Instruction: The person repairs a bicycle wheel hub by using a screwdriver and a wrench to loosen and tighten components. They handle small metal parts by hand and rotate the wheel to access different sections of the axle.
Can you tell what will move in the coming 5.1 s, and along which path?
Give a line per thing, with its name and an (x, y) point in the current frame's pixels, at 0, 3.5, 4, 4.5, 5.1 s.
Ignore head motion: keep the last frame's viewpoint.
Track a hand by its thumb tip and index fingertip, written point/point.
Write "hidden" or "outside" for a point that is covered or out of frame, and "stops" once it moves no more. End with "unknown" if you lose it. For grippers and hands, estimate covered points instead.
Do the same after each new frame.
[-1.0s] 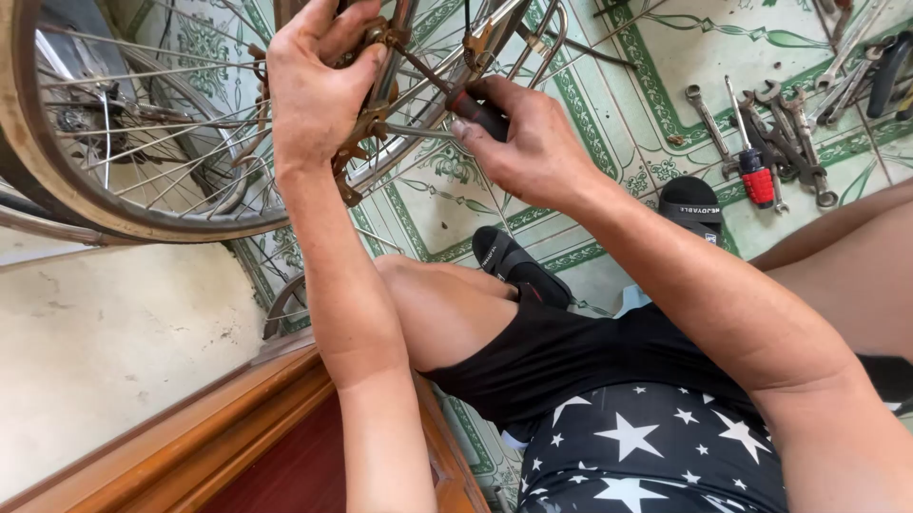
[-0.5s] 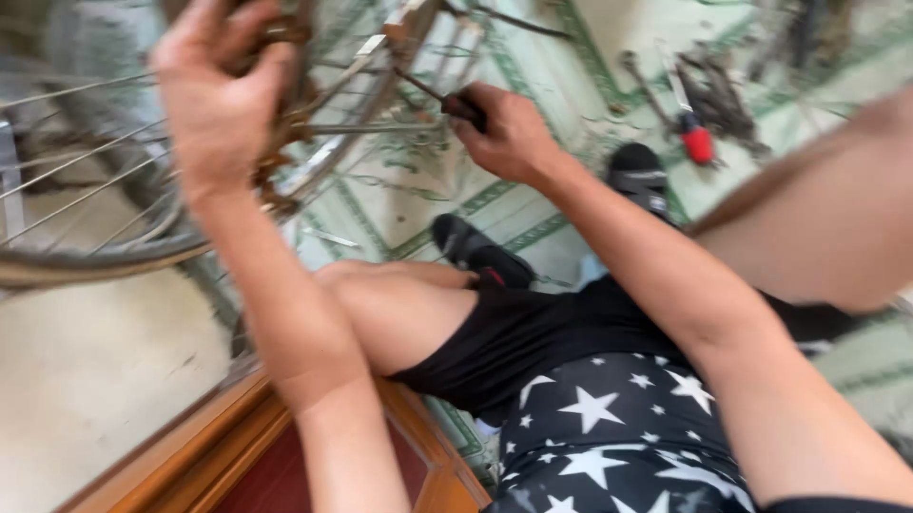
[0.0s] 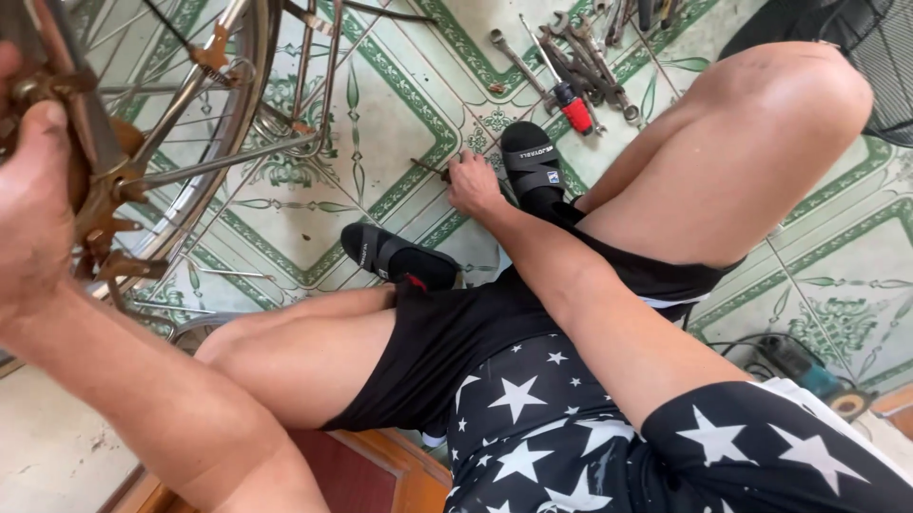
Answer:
small open-end steel wrench: hidden (598, 73) (473, 8) (144, 70) (231, 59)
right hand: (452, 187)/(453, 170) (618, 70)/(624, 67) outside (210, 52)/(204, 51) (222, 61)/(215, 52)

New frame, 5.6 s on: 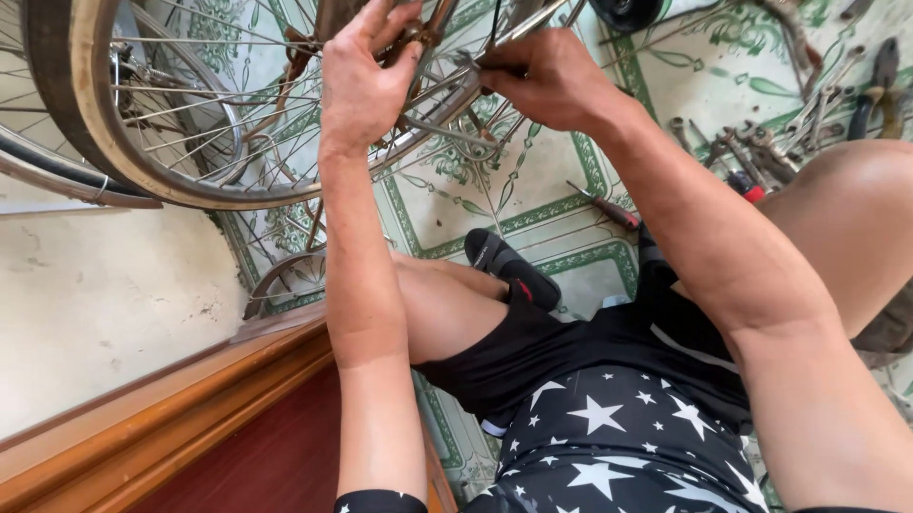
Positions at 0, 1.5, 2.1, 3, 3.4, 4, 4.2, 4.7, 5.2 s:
small open-end steel wrench: (471, 63) (480, 28) (470, 25) (460, 43) hidden hidden hidden hidden hidden
left hand: (417, 49)/outside (443, 76)/(425, 19) (453, 109)/(437, 66) (459, 105)/(431, 44) (455, 106)/(431, 42) (453, 102)/(434, 49) (448, 103)/(428, 43) (450, 99)/(429, 41) (446, 102)/(431, 50)
right hand: (488, 81)/(482, 63) (509, 37)/(493, 19) (518, 38)/(494, 13) (511, 40)/(473, 22) (507, 61)/(489, 40) (503, 54)/(486, 32) (508, 64)/(484, 42) (494, 46)/(470, 23) (490, 54)/(479, 34)

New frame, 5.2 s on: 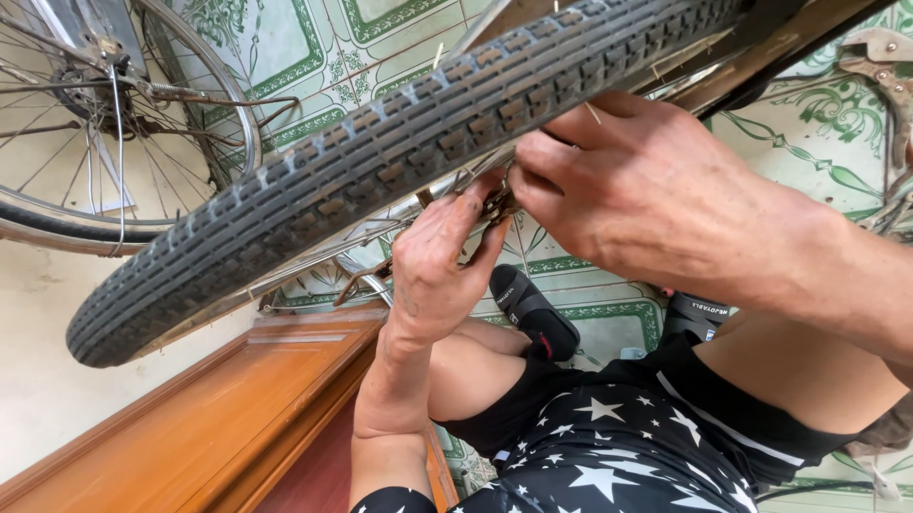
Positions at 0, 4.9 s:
right hand: (572, 207)/(562, 184) (592, 339)/(595, 328)

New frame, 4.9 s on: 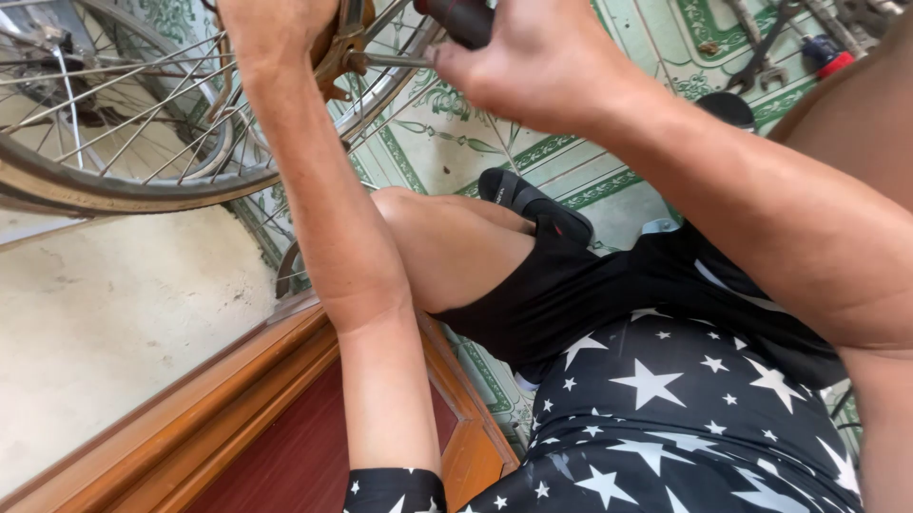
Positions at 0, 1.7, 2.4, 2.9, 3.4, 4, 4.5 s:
screwdriver with dark red and black handle: (445, 11) (393, 7) (400, 16) (377, 37) (381, 40) (393, 49) (392, 46)
right hand: (437, 31)/(434, 17) (407, 40)/outside (400, 34)/outside (390, 84)/(370, 1) (397, 77)/(379, 15) (406, 82)/(393, 33) (406, 78)/(394, 32)

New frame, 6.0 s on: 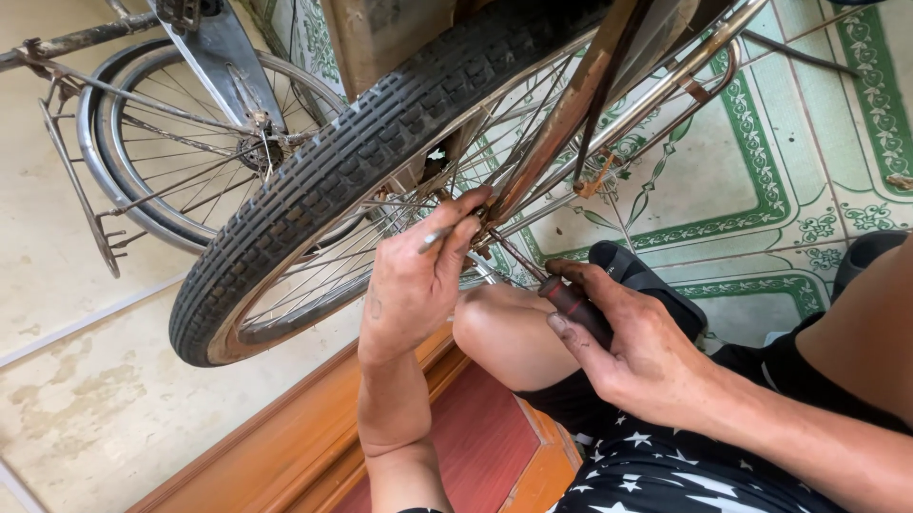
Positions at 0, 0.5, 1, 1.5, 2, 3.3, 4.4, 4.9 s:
small open-end steel wrench: (438, 235) (432, 238) (454, 229) (452, 206) (432, 210) (430, 217) (443, 225) (437, 223)
left hand: (474, 222)/(479, 200) (464, 219)/(473, 203) (482, 216)/(483, 197) (480, 214)/(476, 193) (460, 204)/(469, 198) (462, 208)/(460, 215) (470, 216)/(485, 202) (469, 211)/(479, 205)
right hand: (558, 324)/(554, 273) (555, 327)/(551, 271) (560, 323)/(555, 268) (563, 325)/(557, 270) (575, 333)/(556, 268) (570, 323)/(563, 264) (576, 328)/(560, 265) (568, 323)/(573, 266)

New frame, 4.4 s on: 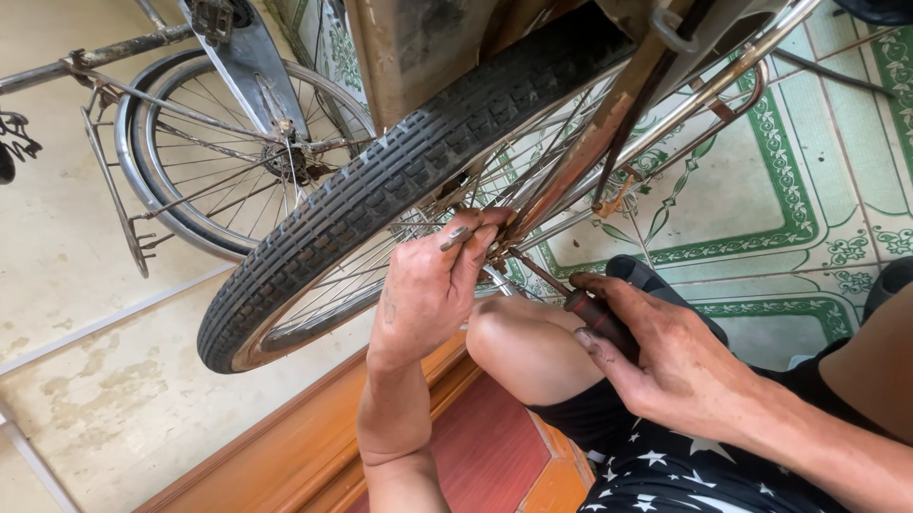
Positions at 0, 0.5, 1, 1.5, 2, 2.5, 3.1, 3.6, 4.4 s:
small open-end steel wrench: (458, 237) (452, 235) (458, 231) (456, 231) (455, 231) (461, 232) (462, 223) (448, 225) (434, 235)
left hand: (484, 228)/(499, 214) (483, 223)/(493, 217) (483, 218)/(493, 212) (483, 219)/(493, 211) (482, 220)/(491, 215) (482, 221)/(492, 212) (482, 219)/(497, 207) (473, 222)/(490, 207) (462, 219)/(486, 205)
right hand: (590, 339)/(574, 275) (583, 334)/(587, 276) (581, 325)/(587, 288) (585, 316)/(588, 291) (579, 312)/(575, 290) (580, 321)/(586, 290) (581, 321)/(583, 292) (576, 307)/(560, 306) (579, 307)/(573, 290)

